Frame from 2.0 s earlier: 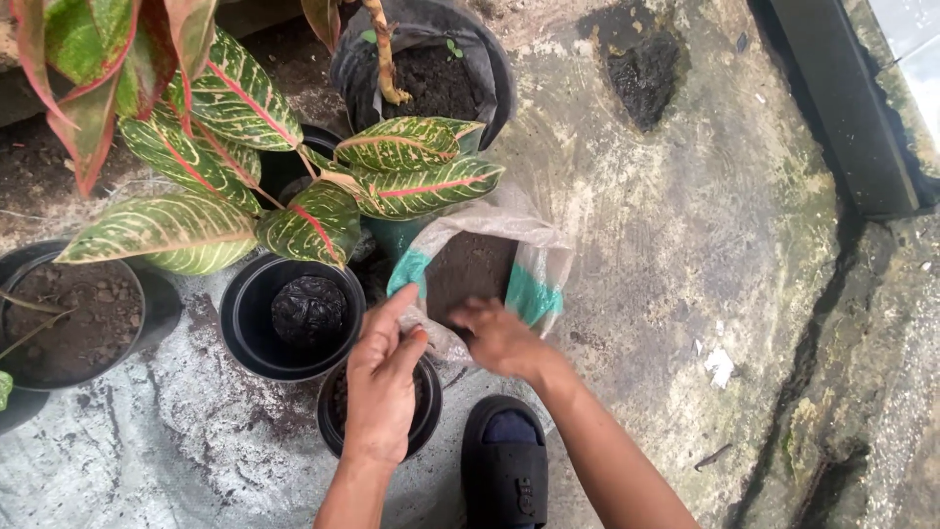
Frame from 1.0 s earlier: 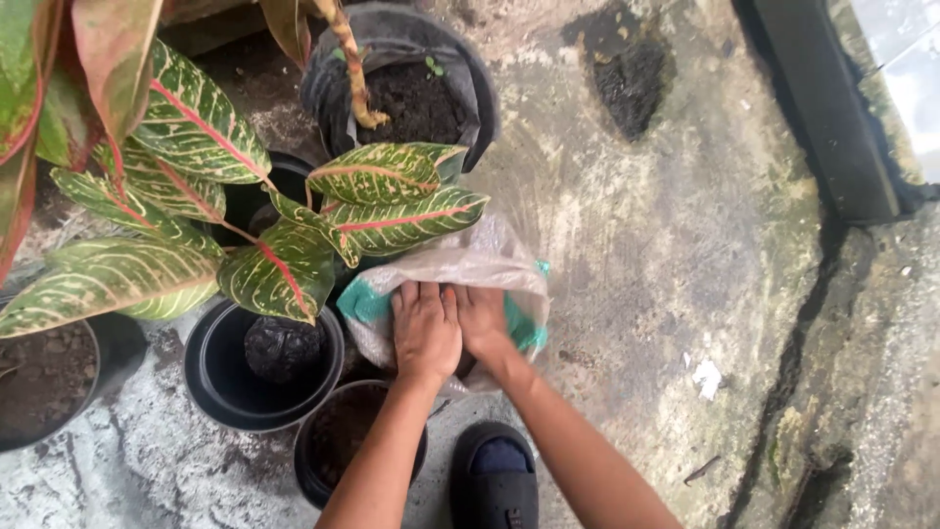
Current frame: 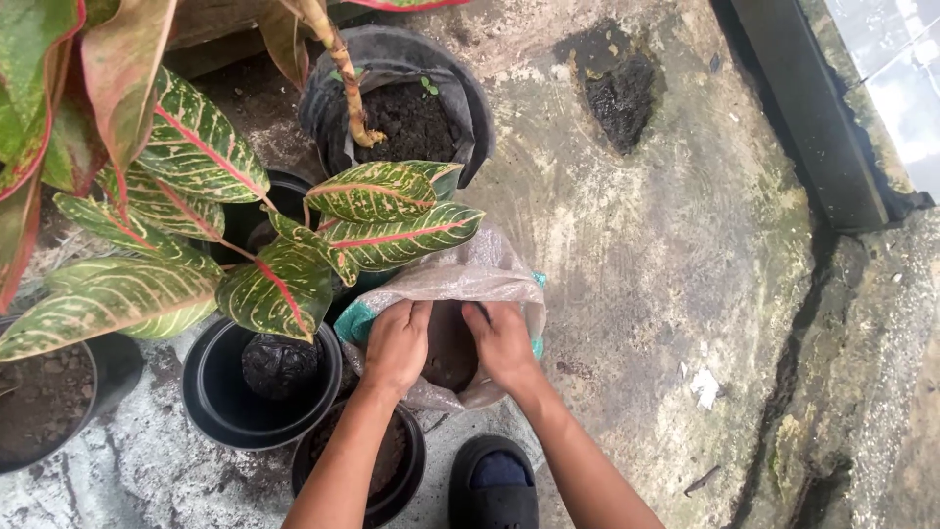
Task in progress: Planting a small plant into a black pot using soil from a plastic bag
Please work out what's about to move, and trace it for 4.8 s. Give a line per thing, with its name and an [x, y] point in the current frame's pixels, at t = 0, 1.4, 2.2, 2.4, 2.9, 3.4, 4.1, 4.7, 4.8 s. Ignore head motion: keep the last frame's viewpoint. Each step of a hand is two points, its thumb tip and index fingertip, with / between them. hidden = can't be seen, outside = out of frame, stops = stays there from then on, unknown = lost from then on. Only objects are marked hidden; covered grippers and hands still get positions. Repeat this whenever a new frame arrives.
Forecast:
handful of dark soil: hidden [390, 476] [365, 485] [365, 484] [371, 485] stops
left hand: [425, 291]/[434, 314] [329, 458]/[369, 471] [307, 460]/[335, 485] [312, 457]/[339, 476] [315, 450]/[332, 487] [307, 458]/[332, 494] [286, 468]/[327, 499] [273, 474]/[327, 497] [275, 475]/[332, 489]
right hand: [466, 311]/[457, 302] [439, 418]/[432, 415] [389, 427]/[386, 440] [386, 429]/[384, 446] [388, 431]/[381, 451] [404, 416]/[383, 457] [412, 410]/[396, 462] [415, 398]/[399, 454] [413, 400]/[396, 454]

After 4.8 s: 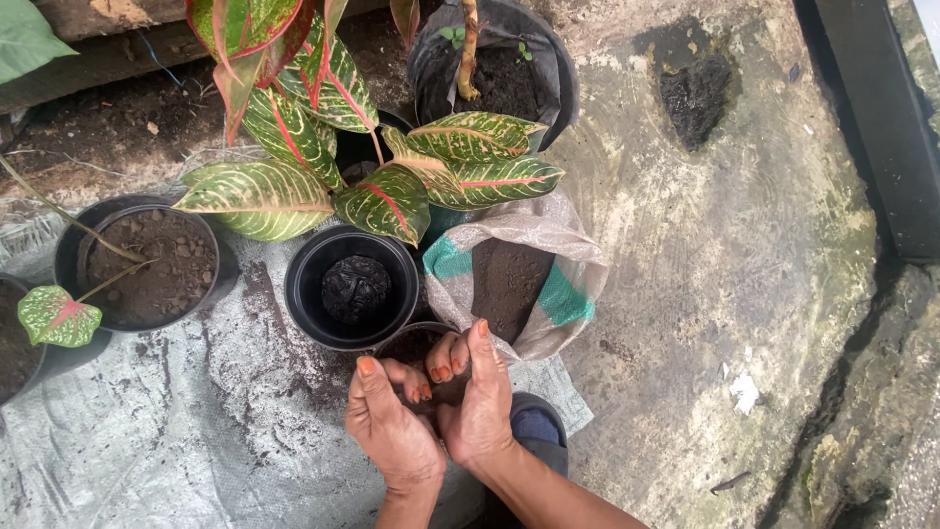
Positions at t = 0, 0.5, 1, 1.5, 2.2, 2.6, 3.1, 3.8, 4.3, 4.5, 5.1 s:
left hand: [363, 363]/[406, 388] [377, 359]/[394, 335] [378, 359]/[405, 346] [352, 375]/[399, 412] [390, 361]/[399, 337] [374, 377]/[404, 339] [380, 394]/[410, 327] [419, 383]/[410, 329] [421, 375]/[405, 319] [411, 368]/[408, 338] [380, 371]/[383, 352]
right hand: [484, 324]/[462, 371] [472, 328]/[446, 363] [471, 327]/[451, 350] [492, 325]/[471, 372] [468, 341]/[457, 332] [460, 343]/[457, 339] [467, 346]/[457, 314] [484, 370]/[440, 314] [481, 366]/[438, 322] [451, 361]/[457, 323] [445, 352]/[462, 376]

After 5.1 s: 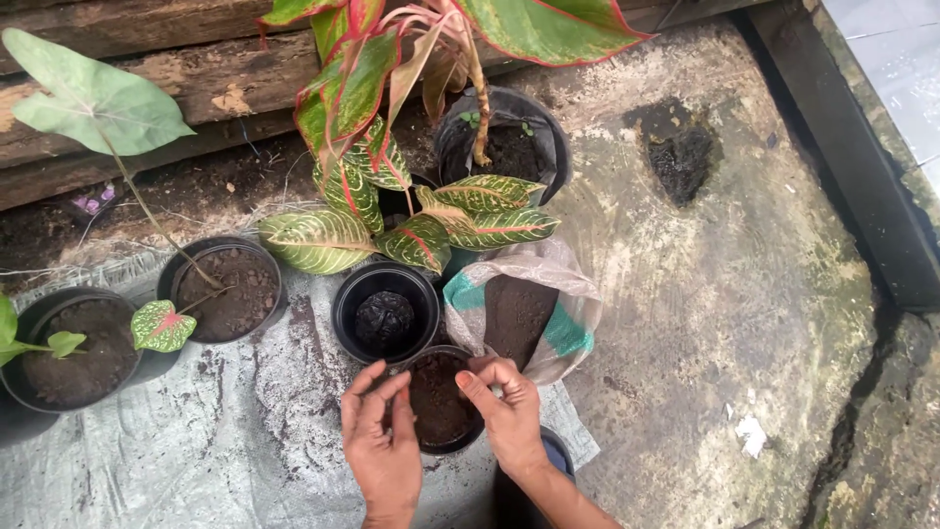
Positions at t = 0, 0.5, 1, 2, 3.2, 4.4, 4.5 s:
small plant with green and red veined leaves: [363, 229] [363, 229] [365, 190] [365, 269] [395, 321] [418, 338] [417, 339]
left hand: [402, 393]/[406, 376] [373, 309]/[368, 278] [383, 240]/[374, 191] [428, 322]/[420, 308] [398, 390]/[415, 374] [401, 391]/[414, 390] [403, 390]/[420, 379]
right hand: [459, 377]/[474, 399] [451, 302]/[439, 281] [407, 262]/[412, 206] [422, 349]/[418, 322] [479, 410]/[444, 390] [464, 443]/[477, 412] [469, 443]/[474, 408]

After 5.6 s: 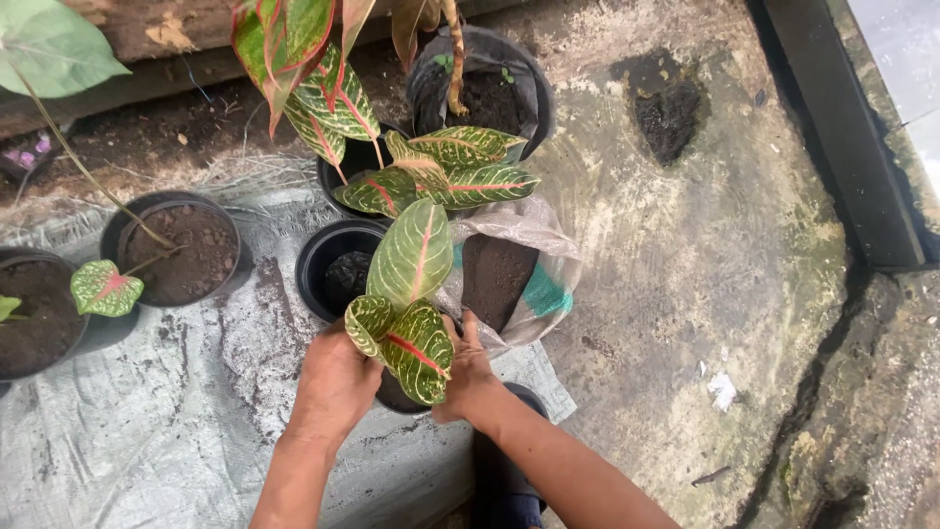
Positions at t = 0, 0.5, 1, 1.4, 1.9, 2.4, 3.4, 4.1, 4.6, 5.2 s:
small plant with green and red veined leaves: [407, 309] [421, 309] [404, 321] [436, 343] [417, 337] [429, 325] [421, 323] [421, 323] [425, 322] [412, 319]
left hand: [378, 345]/[386, 348] [395, 346]/[397, 350] [392, 362]/[401, 357] [399, 369]/[411, 359] [403, 365]/[407, 365] [386, 375]/[413, 340] [380, 399]/[409, 399] [383, 343]/[395, 320] [356, 296]/[405, 298] [370, 367]/[390, 352]
right hand: [433, 416]/[449, 369] [439, 406]/[424, 355] [460, 406]/[443, 380] [437, 406]/[433, 386] [421, 372]/[424, 350] [433, 356]/[433, 347] [438, 395]/[416, 379] [472, 335]/[449, 322] [505, 267]/[506, 246] [502, 303]/[486, 276]

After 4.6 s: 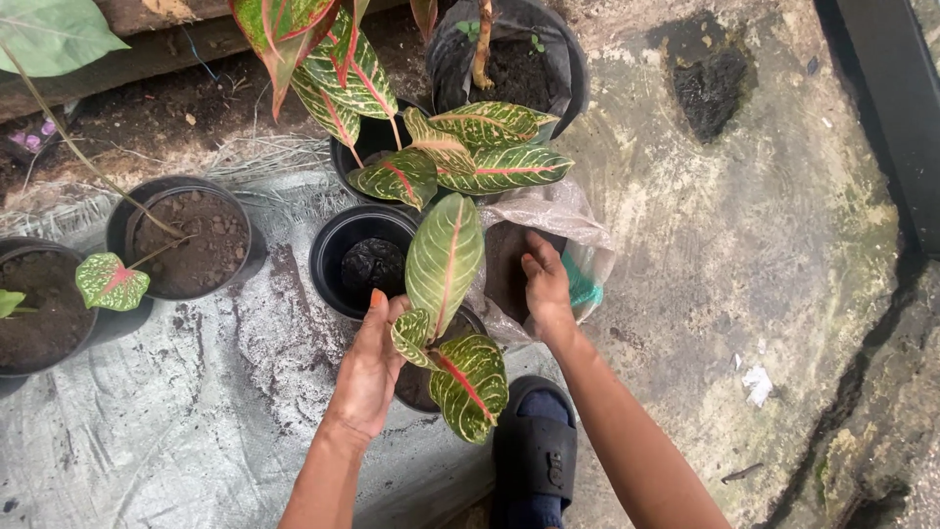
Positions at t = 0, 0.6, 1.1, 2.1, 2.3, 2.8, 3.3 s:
small plant with green and red veined leaves: [445, 326] [431, 321] [440, 318] [451, 332] [435, 371] [471, 359] [468, 363]
small black pot of soil: [436, 359] [436, 359] [436, 359] [432, 372] [417, 378] [411, 369] [408, 371]
left hand: [372, 300]/[423, 298] [387, 371]/[408, 355] [380, 375]/[391, 340] [389, 388]/[376, 342] [364, 388]/[374, 342] [364, 366]/[369, 344] [369, 374]/[385, 324]
right hand: [528, 260]/[529, 237] [525, 300]/[508, 272] [465, 360]/[462, 302] [469, 362]/[452, 323] [472, 375]/[463, 346] [467, 363]/[459, 342] [416, 346]/[399, 319]

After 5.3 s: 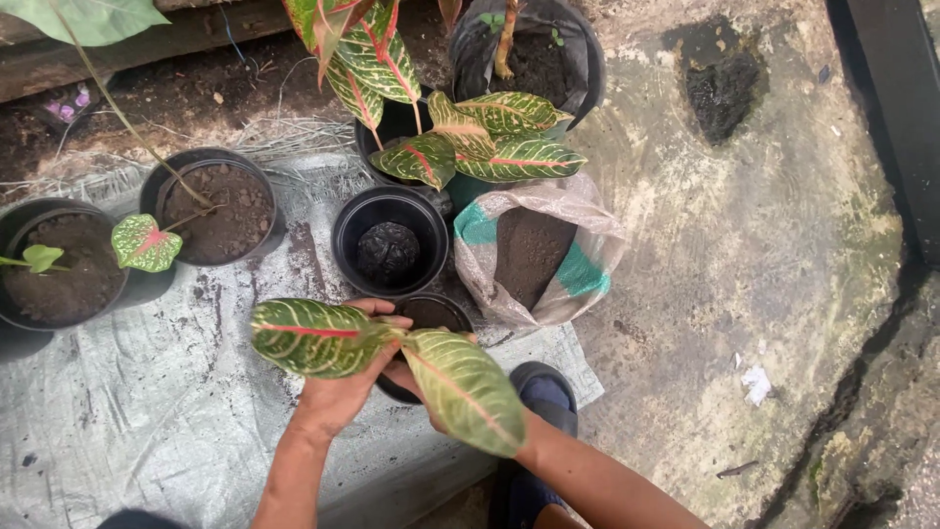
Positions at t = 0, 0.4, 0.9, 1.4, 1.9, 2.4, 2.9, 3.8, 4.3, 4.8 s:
left hand: [400, 344]/[390, 310] [395, 345]/[387, 310] [404, 343]/[382, 313] [401, 352]/[387, 301] [391, 345]/[375, 305] [390, 359]/[378, 399] [372, 385]/[380, 351] [398, 377]/[398, 363] [409, 368]/[411, 367] [402, 376]/[407, 375]
right hand: [410, 386]/[384, 366] [430, 394]/[441, 368] [461, 365]/[464, 371] [428, 338]/[407, 303] [437, 353]/[441, 330] [477, 331]/[459, 328] [534, 364]/[491, 353] [514, 358]/[470, 337] [492, 347]/[447, 313] [496, 348]/[447, 315]

